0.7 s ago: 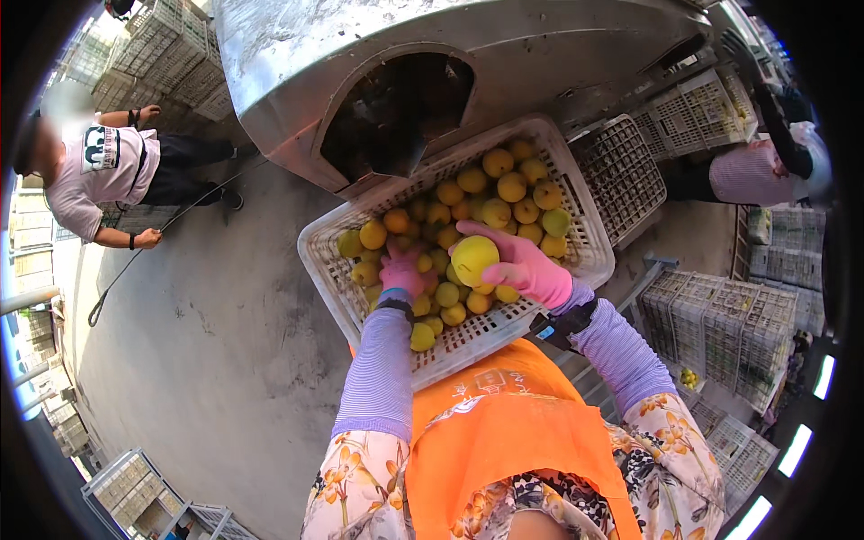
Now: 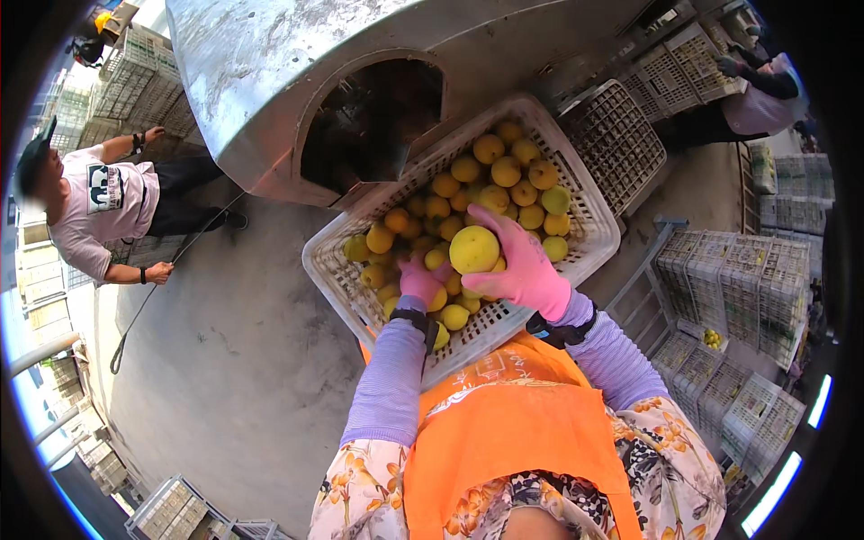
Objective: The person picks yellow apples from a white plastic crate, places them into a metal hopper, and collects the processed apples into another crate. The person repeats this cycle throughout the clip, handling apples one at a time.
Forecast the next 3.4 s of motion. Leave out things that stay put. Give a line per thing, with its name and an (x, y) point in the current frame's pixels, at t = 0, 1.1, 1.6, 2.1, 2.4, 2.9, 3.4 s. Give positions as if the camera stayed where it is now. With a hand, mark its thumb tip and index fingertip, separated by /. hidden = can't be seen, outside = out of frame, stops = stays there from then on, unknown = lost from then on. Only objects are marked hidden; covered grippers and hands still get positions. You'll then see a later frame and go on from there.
yellow-green apple: (474, 250) (420, 280) (373, 116) hidden hidden hidden hidden
golden yellow apple: hidden (415, 359) (398, 299) (410, 253) (410, 253) (399, 181) hidden
left hand: (447, 262)/(422, 245) (388, 311)/(433, 258) (342, 254)/(375, 224) (401, 250)/(401, 212) (369, 235)/(397, 217) (328, 232)/(380, 217) (451, 250)/(414, 236)
right hand: (470, 279)/(474, 209) (430, 319)/(400, 245) (356, 136)/(384, 82) (408, 293)/(397, 218) (421, 290)/(412, 207) (387, 208)/(401, 143) (375, 180)/(378, 148)

